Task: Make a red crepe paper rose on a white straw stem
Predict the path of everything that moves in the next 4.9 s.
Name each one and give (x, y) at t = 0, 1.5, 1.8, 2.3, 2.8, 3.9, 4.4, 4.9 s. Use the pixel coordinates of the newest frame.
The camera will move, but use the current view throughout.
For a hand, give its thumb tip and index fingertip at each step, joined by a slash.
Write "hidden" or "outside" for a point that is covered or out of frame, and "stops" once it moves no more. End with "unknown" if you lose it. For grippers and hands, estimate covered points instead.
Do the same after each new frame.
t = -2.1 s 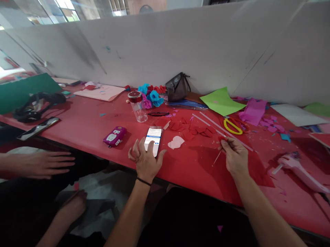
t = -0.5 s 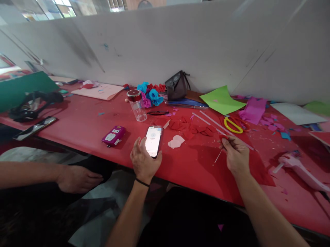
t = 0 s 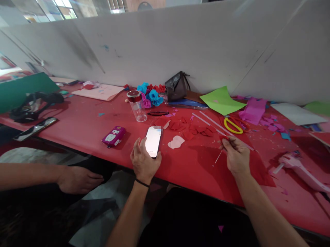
thin white stem with red paper tip: (219, 156) (218, 155) (221, 143) (217, 139) (210, 135) (215, 139) stops
pink hot glue gun: (301, 171) (301, 171) (301, 171) (301, 171) (301, 171) (303, 168) (257, 171) (251, 171)
left hand: (157, 152)/(145, 139) (212, 156)/(210, 149) (221, 151)/(224, 144) (223, 138)/(219, 137) (221, 137)/(214, 138) (217, 153)/(218, 152) stops
right hand: (222, 140)/(224, 139) (222, 141)/(223, 139) (225, 139)/(227, 138) (221, 140)/(222, 140) (237, 150)/(233, 149) (284, 172)/(289, 186) (252, 176)/(254, 191) (245, 174)/(244, 182)

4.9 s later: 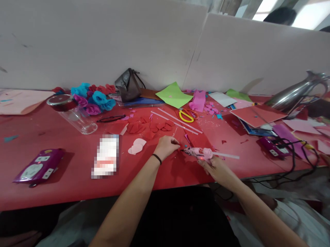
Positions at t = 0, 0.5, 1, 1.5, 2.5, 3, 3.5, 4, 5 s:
thin white stem with red paper tip: (175, 134) (175, 135) (174, 134) (174, 134) (174, 134) (152, 122) (163, 125) (170, 127) (182, 116)
pink hot glue gun: (201, 154) (204, 155) (198, 163) (210, 164) (212, 165) (222, 134) (229, 139) stops
left hand: (178, 147)/(180, 146) (178, 148)/(180, 146) (178, 148)/(179, 146) (178, 148)/(179, 147) (178, 148)/(179, 146) (161, 128)/(160, 127) (169, 131)/(169, 125) (170, 129)/(171, 122) (156, 119)/(158, 122)
right hand: (198, 158)/(199, 165) (199, 159)/(198, 165) (202, 168)/(201, 168) (212, 170)/(206, 168) (212, 170)/(209, 168) (228, 139)/(225, 136) (187, 120)/(180, 125) (173, 130)/(171, 129) (184, 117)/(185, 117)

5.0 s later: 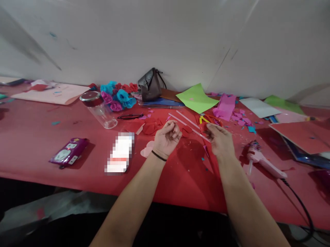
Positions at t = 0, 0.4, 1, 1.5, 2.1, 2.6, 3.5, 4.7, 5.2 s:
thin white stem with red paper tip: (204, 123) (193, 130) (193, 130) (192, 131) (192, 131) (190, 133) (190, 135) stops
left hand: (175, 125)/(177, 128) (192, 136)/(190, 129) (189, 136)/(189, 132) (189, 137)/(190, 132) (189, 137)/(190, 135) (189, 132)/(189, 136) (192, 134)/(190, 140) stops
right hand: (208, 125)/(208, 125) (202, 125)/(201, 124) (198, 127)/(198, 127) (198, 127)/(197, 128) (197, 128)/(197, 130) (196, 130)/(196, 132) (194, 130)/(195, 134) (194, 133)/(194, 133) (195, 133)/(195, 133)

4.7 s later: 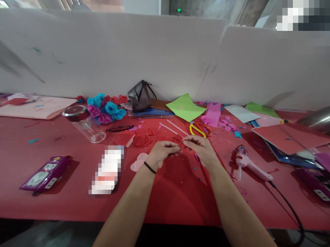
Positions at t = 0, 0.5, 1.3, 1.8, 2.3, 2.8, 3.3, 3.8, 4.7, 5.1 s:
left hand: (182, 148)/(180, 149) (181, 146)/(181, 149) (181, 150)/(179, 149) (170, 139)/(169, 138) (180, 143)/(182, 146) (185, 150)/(182, 150) (184, 151)/(181, 150) (182, 153)/(181, 148) (183, 149)/(181, 146) (184, 147)/(183, 145)
right hand: (183, 142)/(183, 142) (184, 142)/(184, 142) (183, 143)/(184, 134) (184, 143)/(184, 133) (185, 142)/(185, 133) (185, 142)/(185, 133) (184, 142)/(186, 132) (185, 142)/(187, 130) (184, 141)/(186, 139) (180, 141)/(182, 142)

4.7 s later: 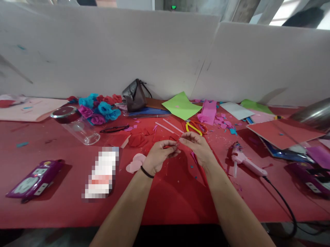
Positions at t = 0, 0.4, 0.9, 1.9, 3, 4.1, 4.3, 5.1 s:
thin white stem with red paper tip: (177, 145) (175, 144) (172, 143) (169, 147) stops
left hand: (179, 148)/(177, 146) (179, 146)/(178, 144) (176, 143)/(174, 142) (171, 141)/(165, 142) (166, 139)/(161, 141) (170, 141)/(163, 142) (170, 142)/(166, 140) (168, 141)/(163, 142)
right hand: (180, 140)/(181, 138) (176, 141)/(178, 141) (172, 144)/(174, 137) (169, 151)/(166, 151) (178, 140)/(179, 132) (165, 153)/(162, 153) stops

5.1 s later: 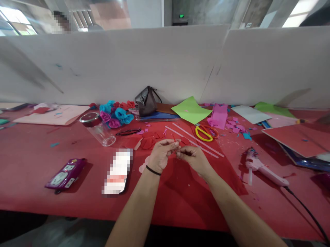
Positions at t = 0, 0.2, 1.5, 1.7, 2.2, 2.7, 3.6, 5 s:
thin white stem with red paper tip: (177, 150) (177, 150) (166, 135) (171, 135) (169, 134) (168, 141) (174, 145) (176, 145)
left hand: (179, 144)/(174, 144) (180, 145)/(173, 145) (170, 135)/(168, 136) (174, 137)/(174, 138) (174, 138)/(174, 137) (171, 141)/(172, 140) (183, 142)/(177, 145) (185, 144)/(181, 144)
right hand: (176, 155)/(176, 155) (175, 156)/(175, 155) (222, 133)/(217, 142) (206, 134)/(203, 136) (185, 148)/(184, 149) (187, 146)/(184, 149) (183, 143)/(183, 144) (188, 143)/(189, 140)

